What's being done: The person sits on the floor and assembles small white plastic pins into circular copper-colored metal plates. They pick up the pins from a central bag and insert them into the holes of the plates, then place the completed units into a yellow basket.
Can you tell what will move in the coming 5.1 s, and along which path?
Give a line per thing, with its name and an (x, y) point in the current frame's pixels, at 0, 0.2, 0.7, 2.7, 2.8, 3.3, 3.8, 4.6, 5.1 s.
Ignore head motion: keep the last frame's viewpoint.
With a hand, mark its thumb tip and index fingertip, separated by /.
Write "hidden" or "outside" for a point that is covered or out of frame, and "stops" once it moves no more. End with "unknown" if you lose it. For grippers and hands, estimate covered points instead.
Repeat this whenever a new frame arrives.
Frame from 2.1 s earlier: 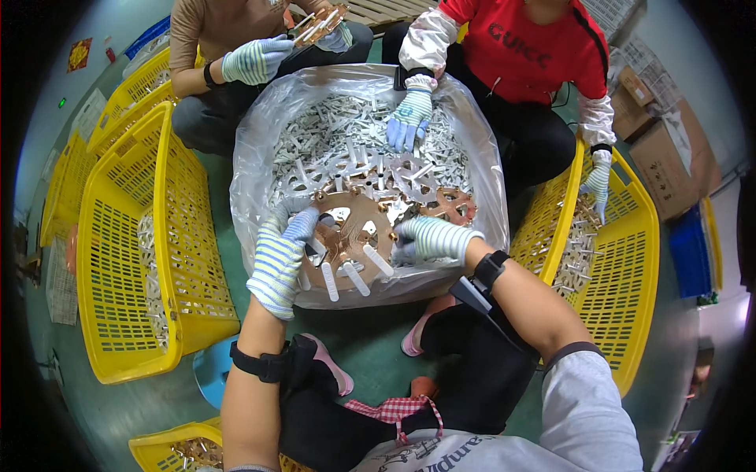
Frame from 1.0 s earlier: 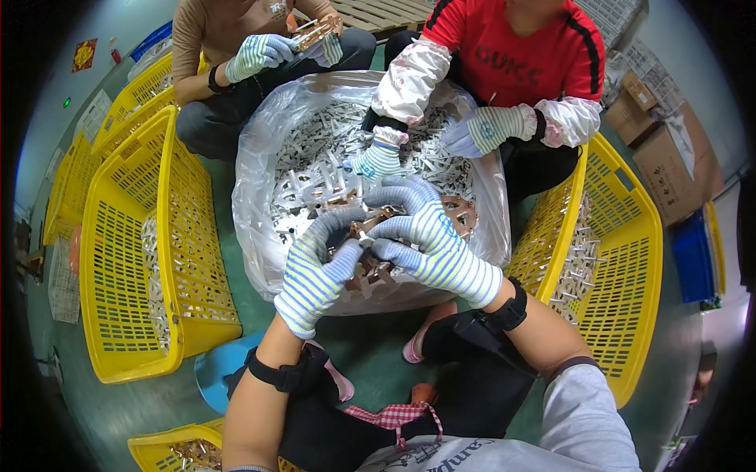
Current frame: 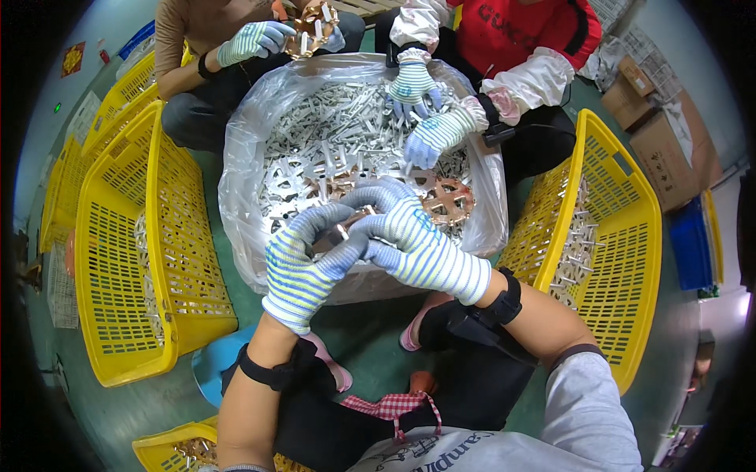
round copper-colored metal plate: (343, 234) (339, 237) (340, 234) (353, 250) (353, 249) (342, 239) (331, 222) (340, 242) (346, 239)
small white plastic pin: (353, 218) hidden hidden (362, 205) (362, 206) (351, 216) hidden hidden hidden
left hand: (362, 242)/(347, 217) (366, 249)/(352, 218) (362, 239)/(347, 214) (342, 231)/(351, 209) (342, 231)/(351, 208) (356, 236)/(345, 210) (308, 199)/(305, 194) (314, 211)/(313, 200) (306, 220)/(308, 205)
right hand: (362, 259)/(352, 237) (366, 258)/(353, 236) (359, 255)/(356, 233) (362, 243)/(361, 226) (362, 242)/(360, 224) (359, 249)/(351, 231) (399, 233)/(397, 224) (410, 252)/(403, 245) (409, 255)/(404, 250)

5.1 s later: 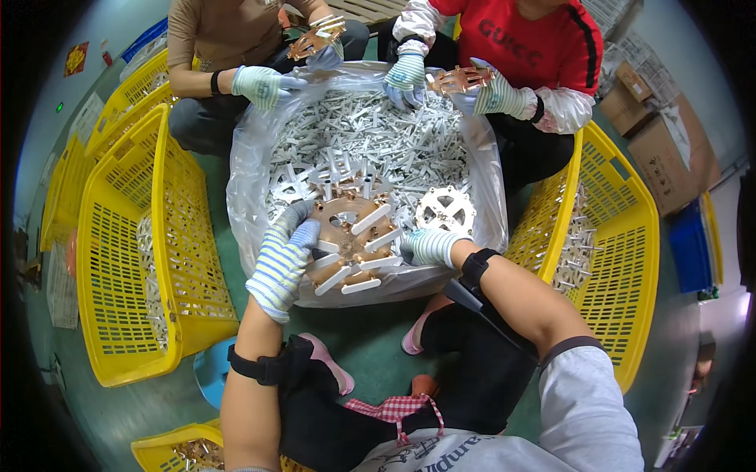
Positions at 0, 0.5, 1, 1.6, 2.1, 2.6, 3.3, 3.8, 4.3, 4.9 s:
round copper-colored metal plate: (352, 242) (362, 257) (364, 255) (352, 243) (360, 251) (369, 273) (377, 248) (377, 217) (380, 221) (356, 185)
small white plastic pin: hidden (372, 197) hidden hidden hidden (365, 232) (371, 200) (373, 163) (378, 166) (362, 126)
left hand: (315, 223)/(315, 209) (343, 236)/(348, 218) (350, 230)/(358, 214) (360, 238)/(353, 216) (337, 218)/(335, 213) (350, 224)/(354, 223) (340, 233)/(337, 217) (328, 223)/(313, 185) (351, 235)/(345, 211) (329, 227)/(321, 203)
right hand: (411, 259)/(406, 254) (394, 199)/(381, 181) (372, 243)/(364, 228) (364, 250)/(360, 233) (417, 167)/(402, 165) (371, 246)/(363, 215) (397, 192)/(373, 187) (414, 174)/(390, 162) (417, 174)/(397, 166) (397, 196)/(371, 182)

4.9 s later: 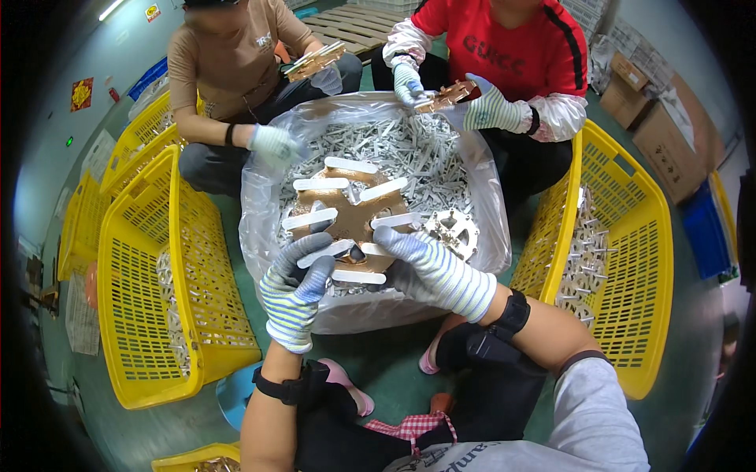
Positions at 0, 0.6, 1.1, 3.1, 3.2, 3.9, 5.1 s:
round copper-colored metal plate: (351, 221) (351, 221) (336, 227) hidden hidden hidden hidden
round copper-colored metal plate: hidden hidden hidden (264, 434) (279, 400) (336, 260) (366, 297)
left hand: (329, 260)/(321, 238) (325, 258)/(320, 235) (290, 278)/(304, 229) (205, 460)/(182, 416) (216, 434)/(196, 380) (313, 258)/(316, 230) (371, 260)/(369, 264)
right hand: (386, 228)/(365, 216) (387, 232)/(360, 217) (371, 247)/(348, 229) (397, 236)/(376, 226) (389, 245)/(374, 236) (413, 281)/(404, 277) (401, 216)/(385, 214)

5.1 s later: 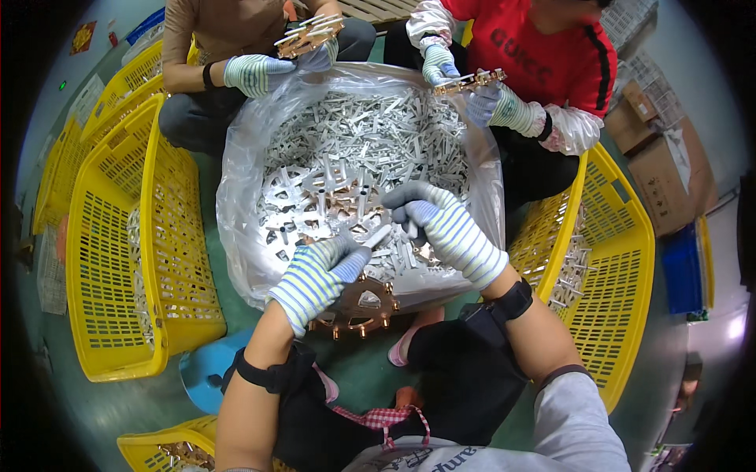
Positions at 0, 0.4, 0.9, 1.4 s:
round copper-colored metal plate: (352, 295) (344, 292) (352, 280) (360, 281)
small white plastic pin: (376, 237) (372, 244) (363, 246) (352, 249)
left hand: (363, 255)/(358, 257) (359, 264)/(348, 262) (345, 244)/(346, 241) (352, 259)/(357, 236)
right hand: (404, 209)/(384, 204) (410, 199)/(392, 193) (383, 254)/(373, 238) (379, 259)/(363, 235)

